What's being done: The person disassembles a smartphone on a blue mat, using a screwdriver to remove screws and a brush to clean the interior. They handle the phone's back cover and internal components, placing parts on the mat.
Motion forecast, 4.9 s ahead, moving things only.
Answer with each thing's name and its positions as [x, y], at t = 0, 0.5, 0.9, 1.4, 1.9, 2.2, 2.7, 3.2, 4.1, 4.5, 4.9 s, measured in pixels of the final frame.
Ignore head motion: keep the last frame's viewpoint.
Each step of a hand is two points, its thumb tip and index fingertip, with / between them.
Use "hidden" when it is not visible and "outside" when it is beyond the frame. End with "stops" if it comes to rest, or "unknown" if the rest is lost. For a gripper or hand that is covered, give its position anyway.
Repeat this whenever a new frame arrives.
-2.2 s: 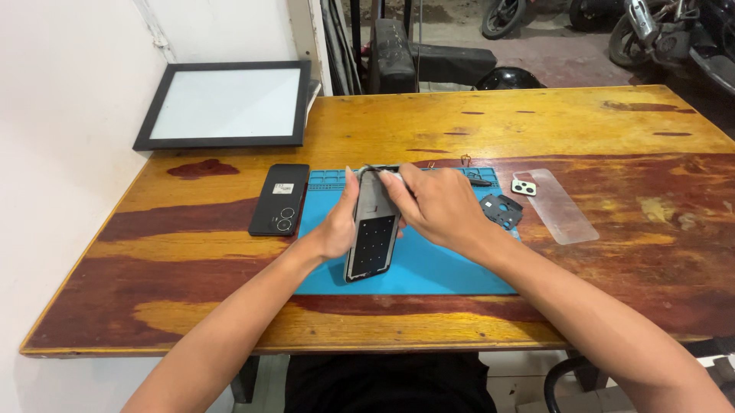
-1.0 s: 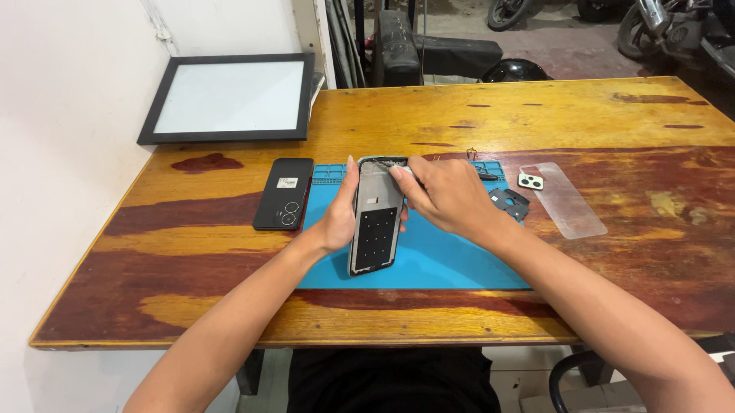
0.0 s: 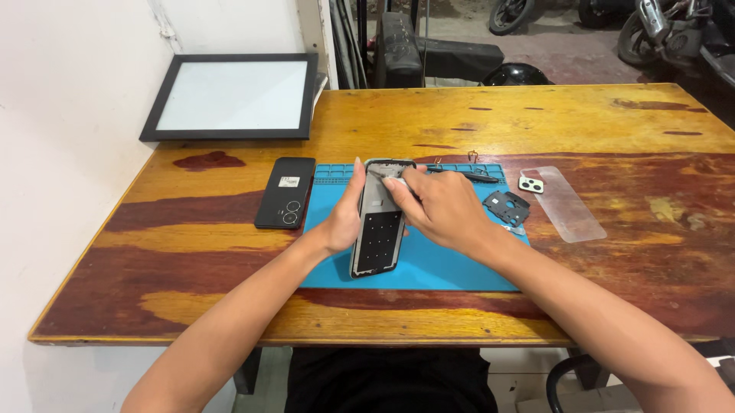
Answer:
opened smartphone chassis: [380, 218] [381, 217] [382, 217] [379, 216] [381, 215] [371, 213] [363, 208] [366, 209] [365, 210] [363, 211] [368, 214]
silver precision hand tool: [393, 179] [393, 177] [391, 179] [393, 189] [396, 191] [390, 201] hidden hidden [379, 235] [381, 248] [384, 261]
left hand: [355, 161]/[417, 171] [356, 160]/[418, 168] [350, 160]/[417, 166] [353, 159]/[414, 166] [353, 159]/[414, 167] [341, 155]/[411, 160] [328, 145]/[396, 180] [332, 145]/[399, 180] [335, 147]/[401, 184] [331, 146]/[396, 180] [338, 152]/[403, 185]
right hand: [390, 183]/[415, 200] [391, 180]/[413, 200] [389, 182]/[414, 203] [383, 193]/[413, 206] [385, 196]/[403, 181] [383, 209]/[379, 191] [366, 269]/[364, 264] [376, 272]/[368, 267] [370, 246]/[379, 235] [365, 267]/[371, 258] [372, 274]/[381, 268]

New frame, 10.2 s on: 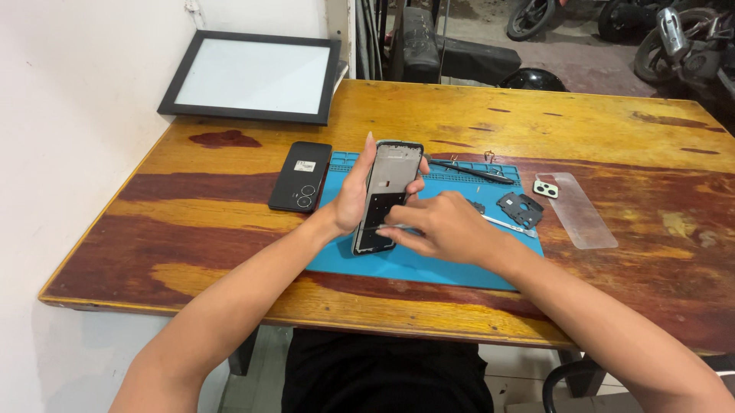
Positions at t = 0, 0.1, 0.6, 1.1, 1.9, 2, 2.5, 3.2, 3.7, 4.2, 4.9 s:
silver precision hand tool: [389, 226] [392, 223] hidden hidden [397, 199] [396, 215] [404, 201] [404, 200] [398, 210] [400, 209] [440, 155]
left hand: [366, 133]/[423, 173] [364, 131]/[422, 172] [363, 131]/[424, 171] [370, 132]/[427, 172] [371, 139]/[423, 170] [373, 133]/[428, 170] [376, 141]/[429, 173] [380, 144]/[430, 173] [374, 137]/[426, 175] [376, 141]/[427, 174] [388, 140]/[410, 158]
right hand: [387, 237]/[396, 227] [386, 235]/[396, 224] [379, 256]/[388, 248] [385, 234]/[399, 227] [392, 213]/[408, 206] [389, 225]/[403, 217] [396, 213]/[410, 206] [399, 212]/[412, 205] [395, 219]/[409, 214] [394, 216]/[410, 211] [435, 156]/[442, 156]

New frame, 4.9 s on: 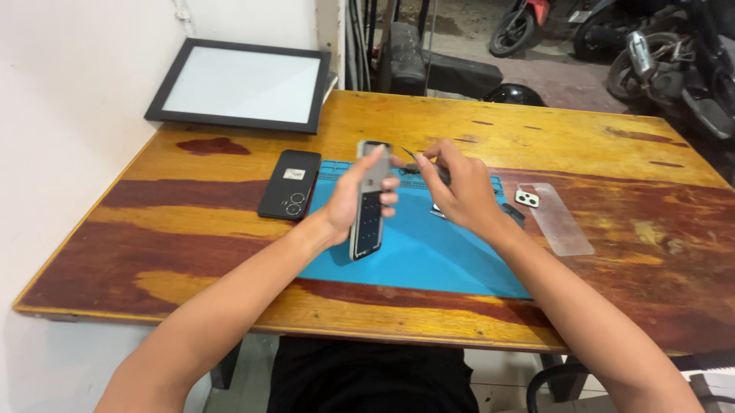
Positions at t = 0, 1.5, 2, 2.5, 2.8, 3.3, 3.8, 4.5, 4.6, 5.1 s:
opened smartphone chassis: [370, 200] [348, 184] [355, 180] [320, 158] [326, 163] [344, 173] [355, 183] [347, 176] stops
silver precision hand tool: [427, 163] [393, 204] [393, 204] [395, 193] [391, 189] [418, 177] stops
black cleaning brush: [410, 169] [409, 146] [379, 174] [411, 175] [397, 195] [413, 157] [408, 152] [402, 208] [416, 184] [403, 207]
left hand: [377, 148]/[398, 166] [307, 116]/[386, 136] [315, 115]/[384, 125] [262, 108]/[332, 104] [282, 105]/[340, 114] [322, 117]/[373, 120] [335, 132]/[392, 133] [350, 155]/[376, 127] [351, 157]/[377, 127] [344, 159]/[374, 133]
right hand: [422, 164]/[429, 164] [421, 168]/[417, 144] [394, 193]/[379, 167] [412, 198]/[411, 188] [409, 199]/[413, 189] [425, 168]/[431, 163] [422, 162]/[429, 160] [416, 210]/[421, 204] [417, 193]/[420, 187] [413, 209]/[417, 205]

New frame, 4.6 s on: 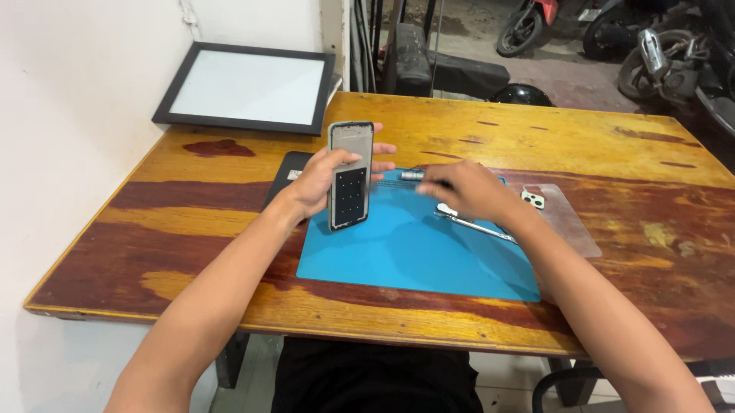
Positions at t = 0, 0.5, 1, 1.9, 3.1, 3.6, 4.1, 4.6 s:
opened smartphone chassis: [350, 176] [348, 175] [348, 175] [318, 153] [320, 147] [319, 150] stops
black cleaning brush: [419, 184] [406, 206] [397, 208] [395, 193] [362, 248] [376, 235] [385, 242] [417, 213]
left hand: [354, 156]/[380, 126] [347, 158]/[377, 132] [349, 157]/[379, 135] [320, 137]/[331, 105] [323, 132]/[335, 105] stops
right hand: [420, 193]/[424, 187] [416, 209]/[421, 205] [409, 211]/[414, 207] [414, 207]/[391, 191] [384, 252]/[357, 243] [393, 243]/[370, 238] [404, 246]/[382, 245] [432, 214]/[416, 218]

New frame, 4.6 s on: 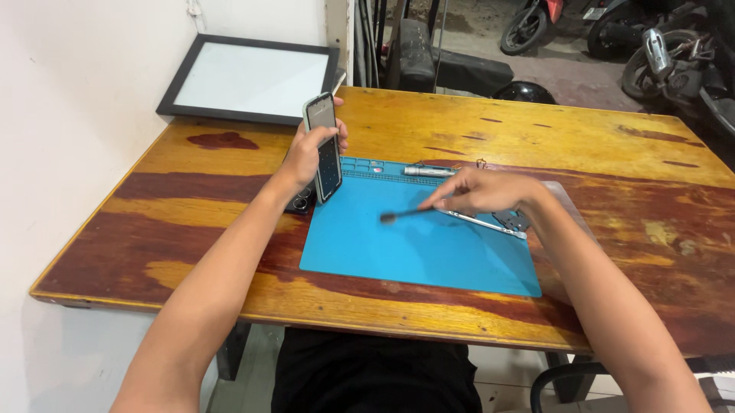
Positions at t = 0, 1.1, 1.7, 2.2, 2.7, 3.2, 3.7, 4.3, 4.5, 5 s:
black cleaning brush: [421, 209] [451, 204] [417, 209] [405, 206] [398, 210] [381, 225] [394, 239] [423, 248] [418, 213] [437, 221]
right hand: [437, 211]/[420, 214] [467, 202]/[453, 201] [430, 208]/[448, 211] [414, 208]/[432, 213] [404, 212]/[423, 225] [386, 232]/[406, 243] [408, 239]/[436, 248] [433, 236]/[458, 250] [426, 215]/[448, 232] [449, 221]/[460, 236]

